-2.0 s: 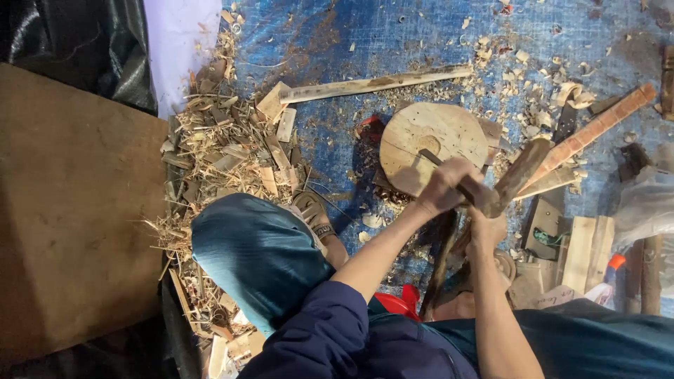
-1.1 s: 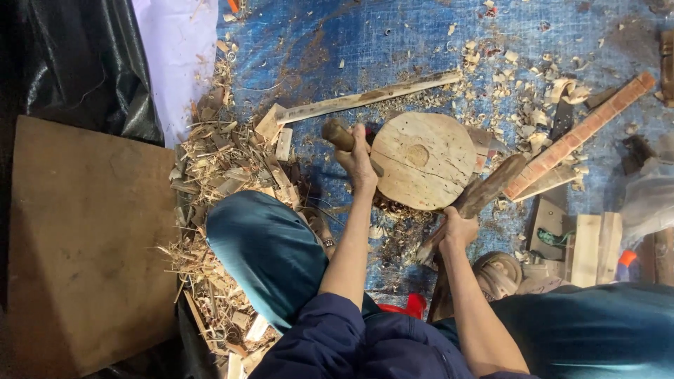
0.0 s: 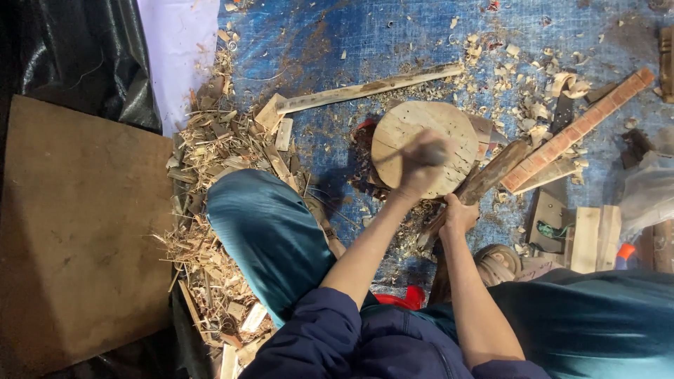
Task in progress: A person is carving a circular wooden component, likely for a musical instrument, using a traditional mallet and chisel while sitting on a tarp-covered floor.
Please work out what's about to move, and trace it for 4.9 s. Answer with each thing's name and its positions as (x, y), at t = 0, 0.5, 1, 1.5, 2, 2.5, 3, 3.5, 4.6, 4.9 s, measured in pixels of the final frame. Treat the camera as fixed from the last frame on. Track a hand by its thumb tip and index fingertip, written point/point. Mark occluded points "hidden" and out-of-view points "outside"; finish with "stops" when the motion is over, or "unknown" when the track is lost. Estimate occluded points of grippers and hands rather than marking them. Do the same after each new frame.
wooden-handled chisel: (423, 154) (454, 162) (452, 156) (445, 138) (438, 130) (436, 137) (441, 140) (447, 153) (358, 134) (411, 140)
wooden club mallet: (476, 189) (478, 190) (477, 189) (498, 158) (512, 153) (577, 149) (484, 161) (499, 168) (453, 197) (452, 197)
round wooden disc with center recess: (424, 148) (419, 148) (419, 148) (419, 148) (419, 148) (419, 148) (419, 148) (419, 148) (411, 143) (411, 145)
left hand: (432, 148)/(441, 143) (481, 173)/(488, 166) (481, 163)/(482, 156) (472, 137)/(472, 132) (466, 134)/(463, 129) (464, 131)/(455, 134) (462, 139)/(464, 137) (468, 154)/(469, 146) (360, 112)/(357, 120) (437, 137)/(430, 130)
right hand: (447, 197)/(471, 196) (448, 189)/(468, 195) (446, 189)/(467, 194) (460, 182)/(481, 172) (459, 194)/(494, 183) (460, 188)/(485, 186) (456, 199)/(482, 180) (461, 202)/(485, 188) (432, 210)/(435, 211) (432, 211)/(438, 211)

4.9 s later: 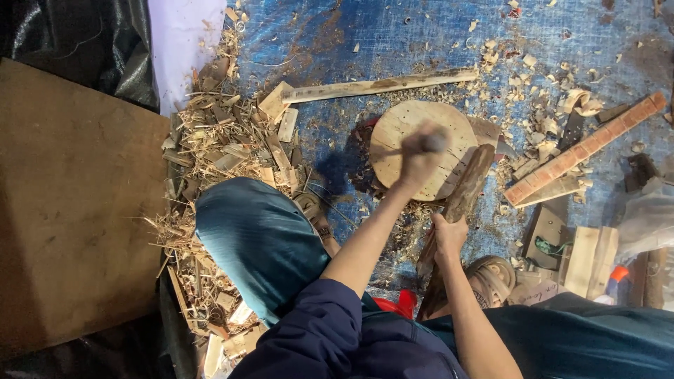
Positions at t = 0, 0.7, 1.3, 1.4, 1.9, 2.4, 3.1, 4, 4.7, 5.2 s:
wooden-handled chisel: (423, 144) (454, 179) (454, 175) (455, 169) (438, 131) (416, 115) (444, 135) (446, 143) (454, 186) (389, 136)
wooden club mallet: (458, 205) (457, 205) (458, 205) (458, 204) (609, 161) (488, 199) (500, 178) (524, 173) (453, 190) (452, 199)
left hand: (450, 143)/(444, 135) (485, 194)/(475, 184) (486, 193)/(481, 180) (483, 183)/(478, 176) (467, 130)/(463, 120) (454, 114)/(439, 99) (475, 128)/(473, 121) (472, 147)/(477, 128) (479, 208)/(498, 206) (420, 124)/(406, 112)
right hand: (435, 218)/(441, 219) (432, 208)/(447, 214) (431, 211)/(450, 213) (436, 213)/(449, 214) (536, 189)/(561, 164) (480, 198)/(472, 198) (466, 205)/(534, 148) (474, 197)/(553, 162) (439, 216)/(446, 212) (433, 222)/(466, 190)

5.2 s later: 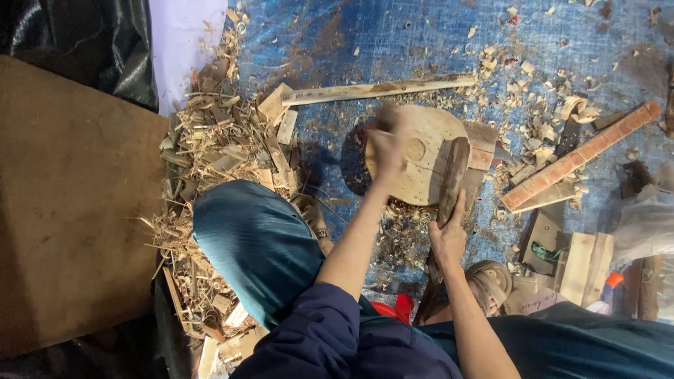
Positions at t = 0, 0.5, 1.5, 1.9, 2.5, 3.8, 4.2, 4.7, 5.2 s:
wooden-handled chisel: (388, 137) (370, 166) (379, 133) (388, 133) (386, 127) (380, 121) (394, 118) (424, 119) (433, 123)
wooden club mallet: (450, 200) (481, 207) (472, 207) (472, 206) (474, 206) (473, 205) (472, 206) (500, 114) (535, 108)
round wooden disc with center recess: (417, 154) (421, 154) (437, 157) stops
left hand: (419, 126)/(405, 113) (373, 135)/(364, 142) (376, 115)/(358, 112) (404, 115)/(382, 112) (383, 103)/(379, 105) (372, 91)/(371, 95) (403, 96)/(397, 100) (442, 117)/(432, 107) (449, 125)/(442, 112)
right hand: (431, 223)/(464, 191) (457, 215)/(491, 205) (450, 215)/(483, 205) (450, 216)/(483, 205) (450, 216)/(483, 206) (451, 216)/(482, 205) (452, 218)/(483, 206) (473, 164)/(523, 99) (509, 163)/(543, 89)

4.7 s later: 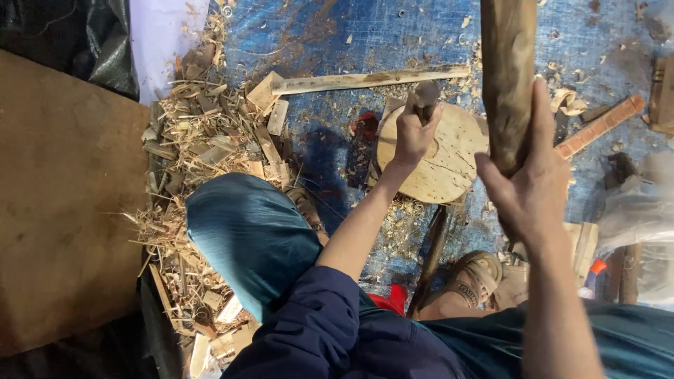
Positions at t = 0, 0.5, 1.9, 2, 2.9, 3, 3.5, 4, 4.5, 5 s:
wooden-handled chisel: (423, 111) (432, 115) (416, 121) (401, 117) (386, 123) (387, 122) (393, 119) (393, 119) (403, 117) (413, 120)
wooden club mallet: (510, 105) (544, 100) (527, 119) (521, 147) (489, 176) (487, 175) (486, 169) (485, 170) (485, 169) (492, 154)
left hand: (441, 109)/(431, 98) (449, 117)/(442, 104) (436, 114)/(432, 118) (419, 112)/(415, 112) (379, 99)/(377, 106) (385, 97)/(381, 102) (399, 94)/(394, 101) (398, 94)/(395, 101) (426, 101)/(420, 105) (438, 109)/(431, 116)
right hand: (479, 157)/(535, 90) (514, 156)/(554, 81) (490, 168)/(509, 153) (484, 177)/(501, 167) (457, 193)/(473, 184) (456, 192)/(472, 183) (458, 188)/(471, 179) (455, 189)/(469, 181) (454, 188)/(469, 179) (467, 183)/(483, 172)

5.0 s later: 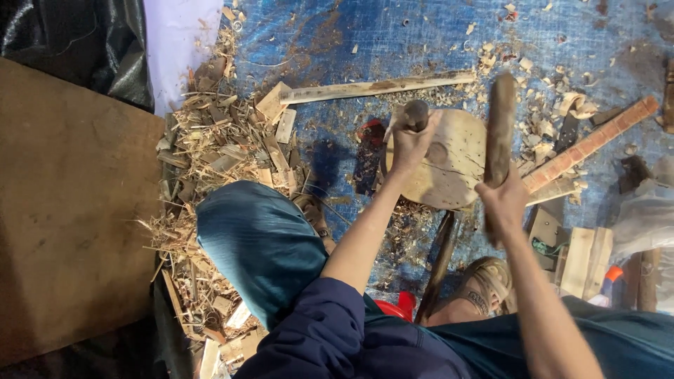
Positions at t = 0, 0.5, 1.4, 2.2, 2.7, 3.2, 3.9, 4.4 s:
wooden-handled chisel: (416, 126) (431, 128) (407, 132) (476, 186) (475, 184) stops
wooden club mallet: (497, 158) (493, 141) (493, 188) stops
left hand: (440, 115)/(434, 122) (448, 126)/(441, 128) (421, 113)/(418, 126) (505, 197)/(497, 193) (500, 201)/(496, 193) (502, 198)/(499, 190) (503, 195)/(501, 185) (500, 192)/(502, 183)
right hand: (472, 188)/(489, 177) (510, 183)/(515, 160) (464, 206)/(476, 200) (464, 206)/(482, 197) (464, 204)/(482, 197) (464, 202)/(482, 197) (464, 199)/(482, 196) (466, 196)/(484, 195)

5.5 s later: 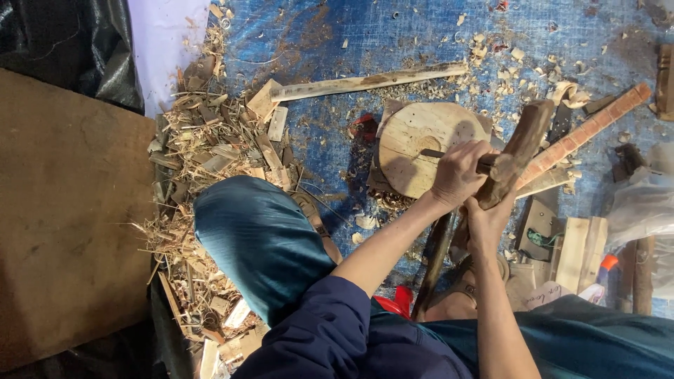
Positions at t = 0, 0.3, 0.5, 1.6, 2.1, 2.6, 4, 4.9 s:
wooden-handled chisel: (467, 162) (467, 151) (467, 146) (462, 162) (458, 181) (367, 122) (364, 118) (384, 112)
wooden club mallet: (502, 177) (556, 182) (550, 183) (503, 191) (448, 210) stops
left hand: (494, 159)/(489, 160) (493, 144)/(484, 147) (490, 138)/(485, 140) (488, 161)/(485, 158) (475, 189)/(487, 187) (370, 100)/(369, 109) (363, 88)/(366, 106) (403, 92)/(398, 108)
right hand: (468, 188)/(504, 177) (503, 195)/(607, 175) (503, 208)/(533, 207) (469, 205)/(534, 182) (434, 222)/(469, 196) (435, 225)/(470, 193) stops

